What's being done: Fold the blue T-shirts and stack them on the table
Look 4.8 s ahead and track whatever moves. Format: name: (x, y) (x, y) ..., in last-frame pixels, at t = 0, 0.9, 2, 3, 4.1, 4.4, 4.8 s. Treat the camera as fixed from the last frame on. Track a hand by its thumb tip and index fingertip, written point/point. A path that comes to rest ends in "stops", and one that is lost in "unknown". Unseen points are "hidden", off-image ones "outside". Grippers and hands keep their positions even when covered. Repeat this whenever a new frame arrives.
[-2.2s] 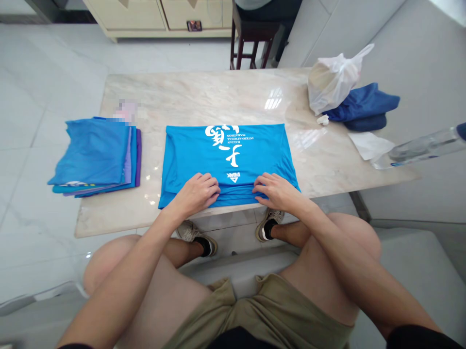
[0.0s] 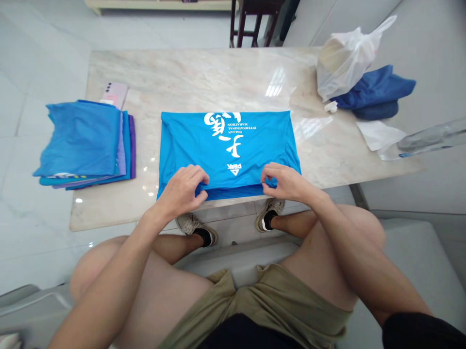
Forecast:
blue T-shirt with white lettering: (227, 155) (226, 156) (228, 157) (250, 168) (218, 167) (211, 167) (215, 168)
left hand: (200, 188)/(206, 186) (194, 177)/(191, 179) (191, 165)/(189, 166) (307, 183)/(309, 190) (225, 181)/(226, 183) (215, 166)/(219, 166) (205, 183)/(205, 184)
right hand: (266, 184)/(265, 186) (283, 165)/(286, 169) (310, 149)/(310, 155) (297, 144)/(299, 151) (256, 103)/(255, 119) (241, 103)/(244, 114) (197, 121)/(201, 103)

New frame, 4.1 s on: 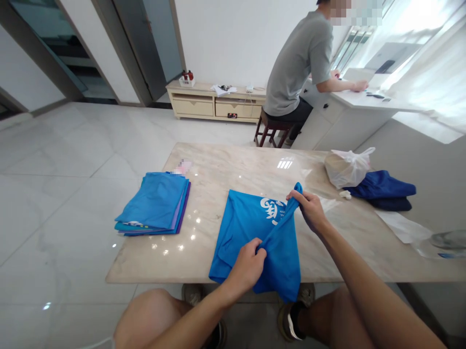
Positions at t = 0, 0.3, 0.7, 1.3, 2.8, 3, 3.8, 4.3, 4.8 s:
blue T-shirt with white lettering: (258, 238) (252, 236) (252, 237) (248, 243) (246, 245) (246, 245) (247, 233) (245, 233) (249, 230)
left hand: (261, 251)/(263, 254) (254, 235)/(255, 234) (241, 250)/(238, 250) (227, 262)/(217, 276) (208, 254)/(203, 254) (221, 233)/(218, 224) (235, 229)/(230, 211) (232, 229)/(228, 213) (236, 203)/(235, 206)
right hand: (290, 191)/(288, 200) (280, 190)/(279, 196) (243, 195)/(245, 182) (227, 196)/(227, 194) (286, 227)/(285, 228) (268, 233)/(264, 225) (244, 261)/(239, 237) (246, 268)/(237, 243) (259, 245)/(248, 223)

